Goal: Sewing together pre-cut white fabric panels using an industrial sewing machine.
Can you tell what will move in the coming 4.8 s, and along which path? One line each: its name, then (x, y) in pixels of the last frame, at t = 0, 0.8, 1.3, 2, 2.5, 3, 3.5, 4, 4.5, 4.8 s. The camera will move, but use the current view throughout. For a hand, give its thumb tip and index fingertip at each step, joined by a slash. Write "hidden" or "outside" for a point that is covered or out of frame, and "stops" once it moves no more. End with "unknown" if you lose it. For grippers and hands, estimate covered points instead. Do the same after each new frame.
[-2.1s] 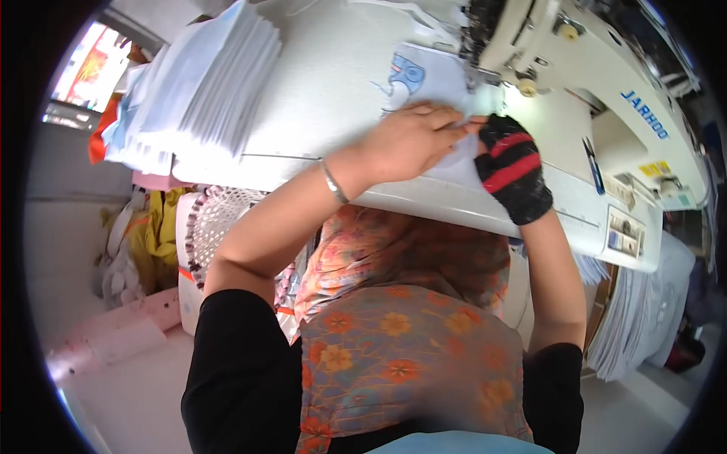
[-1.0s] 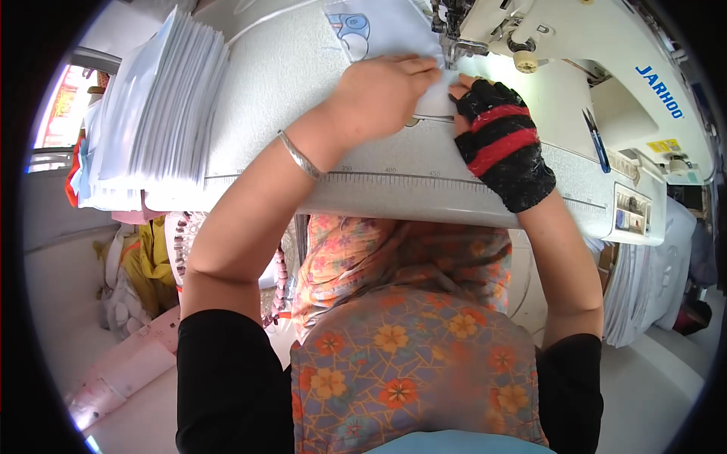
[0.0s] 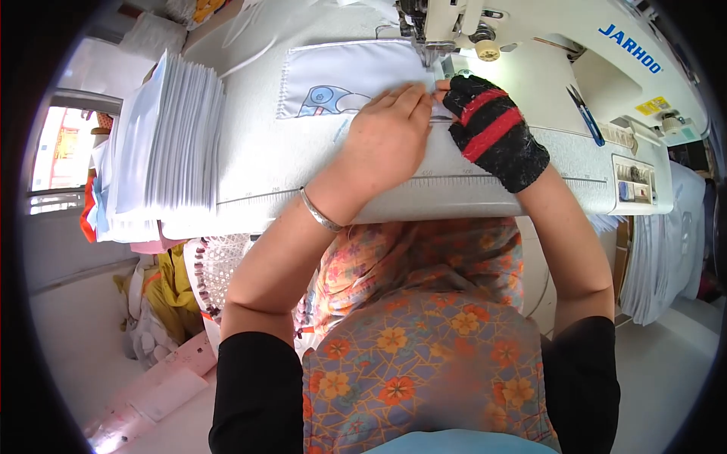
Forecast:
white fabric panel with blue cartoon print: (358, 82) (344, 46) (328, 84) (271, 253) (270, 252) (243, 280) (266, 277) (255, 281) stops
blue-handled thread snips: (587, 117) (587, 117) (587, 117) (591, 114) (375, 184) (450, 136) (519, 128) hidden hidden hidden
left hand: (422, 124)/(427, 101) (387, 74)/(391, 51) (335, 122)/(346, 104) (310, 280)/(298, 262) (308, 279)/(294, 264) (254, 302)/(247, 287) (288, 284)/(273, 284) (316, 273)/(309, 258) (149, 158)/(136, 154) (149, 143)/(144, 146)
right hand: (461, 118)/(438, 94) (463, 107)/(448, 91) (464, 101)/(450, 96) (599, 123)/(602, 111) (425, 166)/(420, 140) (484, 130)/(485, 115) (530, 126)/(535, 111) (608, 126)/(607, 113) (559, 135)/(556, 122) (553, 136)/(550, 123)

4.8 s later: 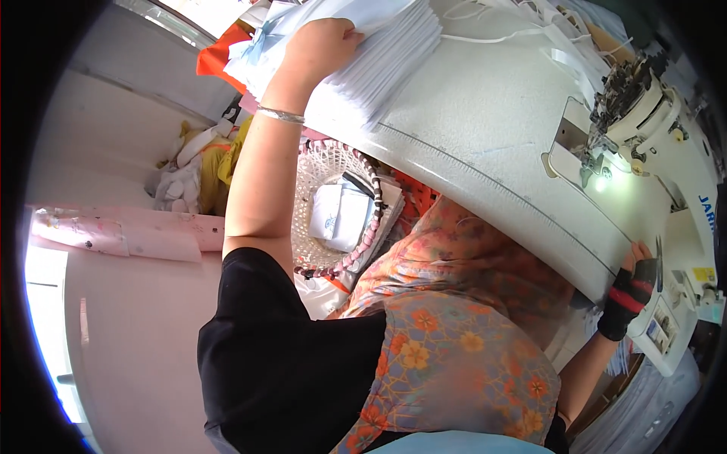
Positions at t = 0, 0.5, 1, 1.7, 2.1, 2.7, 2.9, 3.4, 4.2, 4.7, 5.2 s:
white fabric panel with pale blue spot: (335, 17) (322, 22) (519, 170) (513, 189) (509, 187) (524, 182) (525, 182) (531, 180) (549, 146) (559, 110) (561, 104)
left hand: (361, 35)/(348, 33) (342, 31)/(345, 24) (527, 215)/(535, 204) (550, 191)/(552, 182) (554, 184)/(571, 170) (569, 173)/(582, 157) (553, 142)/(565, 132) (550, 229)/(568, 211) (554, 178)/(568, 175) (559, 145)/(578, 147) (556, 140)/(579, 144)
right hand: (631, 256)/(634, 245) (630, 255)/(633, 244) (592, 235)/(593, 211) (559, 237)/(555, 212) (570, 226)/(564, 207) (582, 204)/(578, 186) (587, 203)/(581, 185) (590, 206)/(582, 187) (584, 204)/(577, 175) (583, 194)/(581, 170) (581, 192)/(579, 168)

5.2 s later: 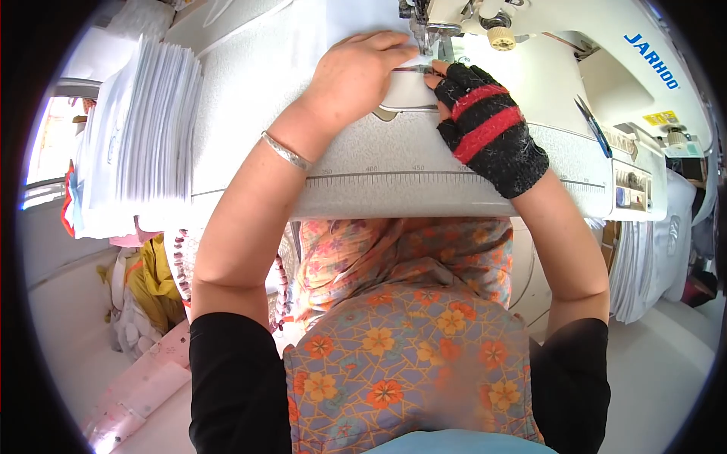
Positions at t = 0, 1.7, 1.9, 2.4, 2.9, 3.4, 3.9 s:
white fabric panel with pale blue spot: (361, 23) (339, 117) (353, 116) (343, 107) (337, 68) (336, 50) (333, 51)
right hand: (448, 104)/(428, 79) (449, 124)/(423, 96) (455, 125)/(432, 96) (452, 121)/(427, 100) (451, 113)/(427, 86) (450, 109)/(429, 81) (452, 101)/(434, 79)

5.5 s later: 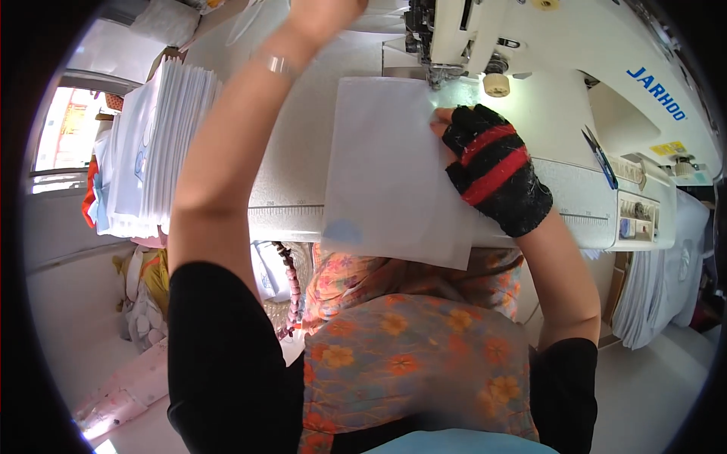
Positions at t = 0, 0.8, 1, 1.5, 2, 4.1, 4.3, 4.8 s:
white fabric panel with pale blue spot: (395, 170) (396, 163) (384, 138) (368, 80) (361, 70) (311, 61) (318, 190) (253, 274)
left hand: outside (409, 157)/(413, 116) (406, 147)/(415, 119) (395, 122)/(409, 104) (393, 112)/(409, 92) (318, 97)/(325, 82) (311, 247)/(315, 229) (268, 287)/(254, 282)
right hand: (451, 158)/(425, 129) (445, 145)/(430, 122) (447, 140)/(429, 120) (435, 149)/(422, 120) (436, 148)/(423, 110) (450, 119)/(441, 108) (457, 115)/(447, 104) (486, 93)/(471, 80)

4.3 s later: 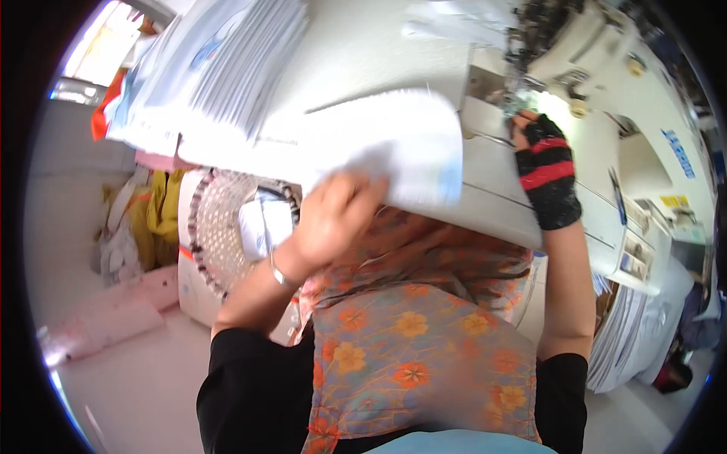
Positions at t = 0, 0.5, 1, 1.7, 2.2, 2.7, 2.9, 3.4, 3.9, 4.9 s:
white fabric panel with pale blue spot: (386, 148) (252, 224) (255, 235) stops
white fabric panel with blue cartoon print: (204, 51) (204, 51) (204, 51) (177, 39) (423, 139) (423, 149) (420, 148) (428, 141) (430, 139) (450, 63)
left hand: (361, 198)/(377, 180) (265, 241)/(251, 232) (182, 77)/(171, 62) (198, 42)/(202, 29) (478, 174)/(464, 160) (483, 141)/(494, 124) (485, 143)/(500, 121) (496, 137)/(511, 106) (476, 125)/(489, 103) (476, 107)/(498, 99)
right hand: (524, 132)/(519, 120) (547, 124)/(538, 110) (529, 132)/(524, 118) (517, 134)/(512, 118) (517, 159)/(506, 137) (514, 172)/(502, 151) (516, 163)/(505, 140) (517, 136)/(511, 113) (516, 155)/(505, 133) (513, 148)/(505, 118)

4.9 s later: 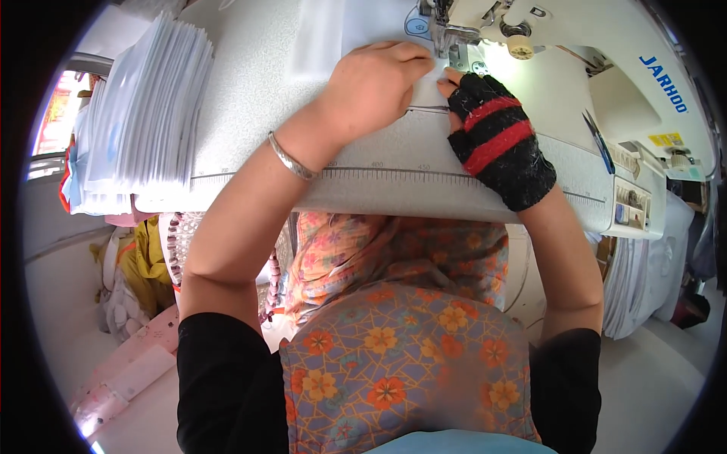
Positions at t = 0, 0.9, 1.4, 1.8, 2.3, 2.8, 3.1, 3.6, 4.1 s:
white fabric panel with blue cartoon print: (369, 40) (352, 46) (361, 115) (360, 105) (351, 71) (353, 51) (354, 49) (373, 125) (407, 141)
left hand: (405, 79)/(429, 64) (406, 82)/(420, 67) (427, 103)/(434, 74) (422, 104)/(432, 79) (408, 85)/(428, 72) (409, 71)/(429, 54) (411, 66)/(429, 51) (395, 74)/(410, 61) (428, 120)/(430, 78)

